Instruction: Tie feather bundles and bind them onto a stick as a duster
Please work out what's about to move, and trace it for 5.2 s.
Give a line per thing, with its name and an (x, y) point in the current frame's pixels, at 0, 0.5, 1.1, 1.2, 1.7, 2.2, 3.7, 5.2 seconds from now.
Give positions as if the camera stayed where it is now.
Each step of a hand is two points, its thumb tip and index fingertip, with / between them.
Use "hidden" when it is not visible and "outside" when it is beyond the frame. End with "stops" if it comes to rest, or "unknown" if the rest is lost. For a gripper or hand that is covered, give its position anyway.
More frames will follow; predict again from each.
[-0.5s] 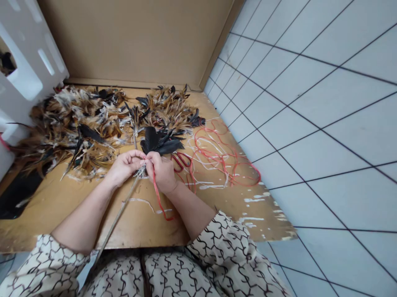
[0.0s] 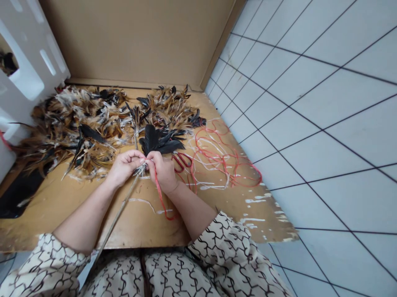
red string: (158, 187) (158, 187) (160, 186) (160, 186) (161, 186) (160, 185) (172, 180) (168, 180)
left hand: (149, 160)/(144, 159) (150, 162)/(145, 160) (149, 159)/(145, 158) (149, 160)/(146, 157) (151, 162)/(148, 147) (149, 161)/(149, 159) (142, 153)/(140, 157) (139, 150)/(135, 154)
right hand: (146, 158)/(144, 159) (147, 158)/(146, 158) (147, 157)/(145, 157) (147, 157)/(145, 157) (149, 157)/(146, 158) (148, 156)/(146, 159) (139, 159)/(142, 167) (138, 160)/(142, 167)

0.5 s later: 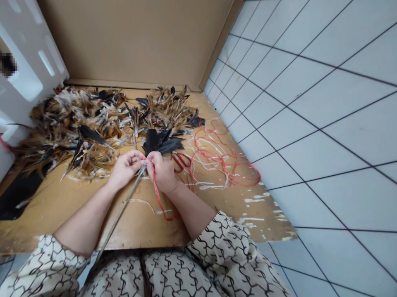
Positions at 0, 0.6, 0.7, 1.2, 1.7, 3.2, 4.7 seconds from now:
red string: (157, 187) (159, 186) (159, 186) (160, 186) (159, 186) (171, 180) (167, 180)
left hand: (149, 162)/(144, 160) (148, 159)/(144, 159) (148, 160)/(145, 158) (150, 162)/(147, 147) (148, 161)/(148, 159) (141, 153)/(139, 158) (138, 150)/(134, 154)
right hand: (146, 158)/(146, 158) (146, 157)/(145, 157) (147, 157)/(145, 158) (148, 157)/(145, 158) (147, 157)/(145, 159) (138, 159)/(141, 168) (137, 160)/(141, 167)

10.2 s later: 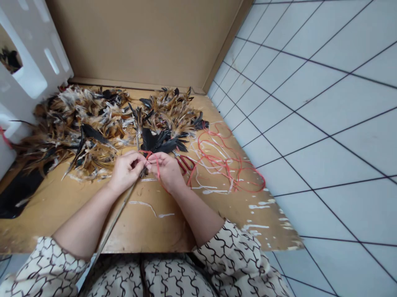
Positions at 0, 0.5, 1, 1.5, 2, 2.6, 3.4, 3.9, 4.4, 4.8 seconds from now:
stick with black feather bundle: (157, 144) (158, 145) (160, 145) (161, 144) (162, 143) (163, 143) (160, 145) (158, 145) (157, 146) (150, 148)
red string: (158, 169) (156, 170) (153, 171) (145, 173) (144, 172) (146, 169) (154, 172) (151, 173) (154, 173) (143, 168)
left hand: (144, 160)/(146, 165) (145, 160)/(147, 165) (145, 160)/(146, 165) (143, 162)/(145, 167) (142, 162)/(144, 166) (143, 161)/(145, 165) (146, 161)/(149, 165) (148, 160)/(148, 165) (149, 162)/(147, 164) (137, 156)/(135, 158)
right hand: (143, 165)/(150, 160) (145, 163)/(150, 163) (153, 161)/(147, 166) (149, 164)/(141, 165) (147, 164)/(143, 163) (146, 163)/(145, 163) (149, 160)/(146, 162) (149, 163)/(148, 166) (150, 163)/(148, 167) (147, 171)/(146, 174)

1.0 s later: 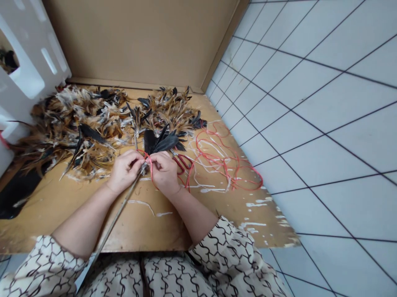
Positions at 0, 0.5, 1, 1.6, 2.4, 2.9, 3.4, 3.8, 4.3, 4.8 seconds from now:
stick with black feather bundle: (158, 144) (159, 143) (160, 142) (161, 142) (158, 144) (156, 144) (155, 145) (148, 147) (147, 149) (146, 150)
red string: (151, 170) (143, 172) (142, 171) (145, 168) (152, 171) (149, 172) (152, 172) (141, 168) (140, 173) (138, 172)
left hand: (143, 159)/(144, 164) (141, 161)/(143, 166) (140, 161)/(142, 165) (142, 160)/(143, 164) (144, 160)/(148, 164) (146, 160)/(146, 164) (147, 161)/(145, 163) (135, 155)/(133, 158) (141, 156)/(137, 160) (134, 155)/(131, 159)
right hand: (151, 160)/(145, 165) (147, 163)/(139, 164) (145, 163)/(141, 162) (145, 162)/(143, 162) (147, 159)/(145, 161) (147, 162)/(146, 165) (148, 162)/(147, 166) (145, 170)/(145, 173) (141, 170)/(143, 174) (138, 174)/(140, 173)

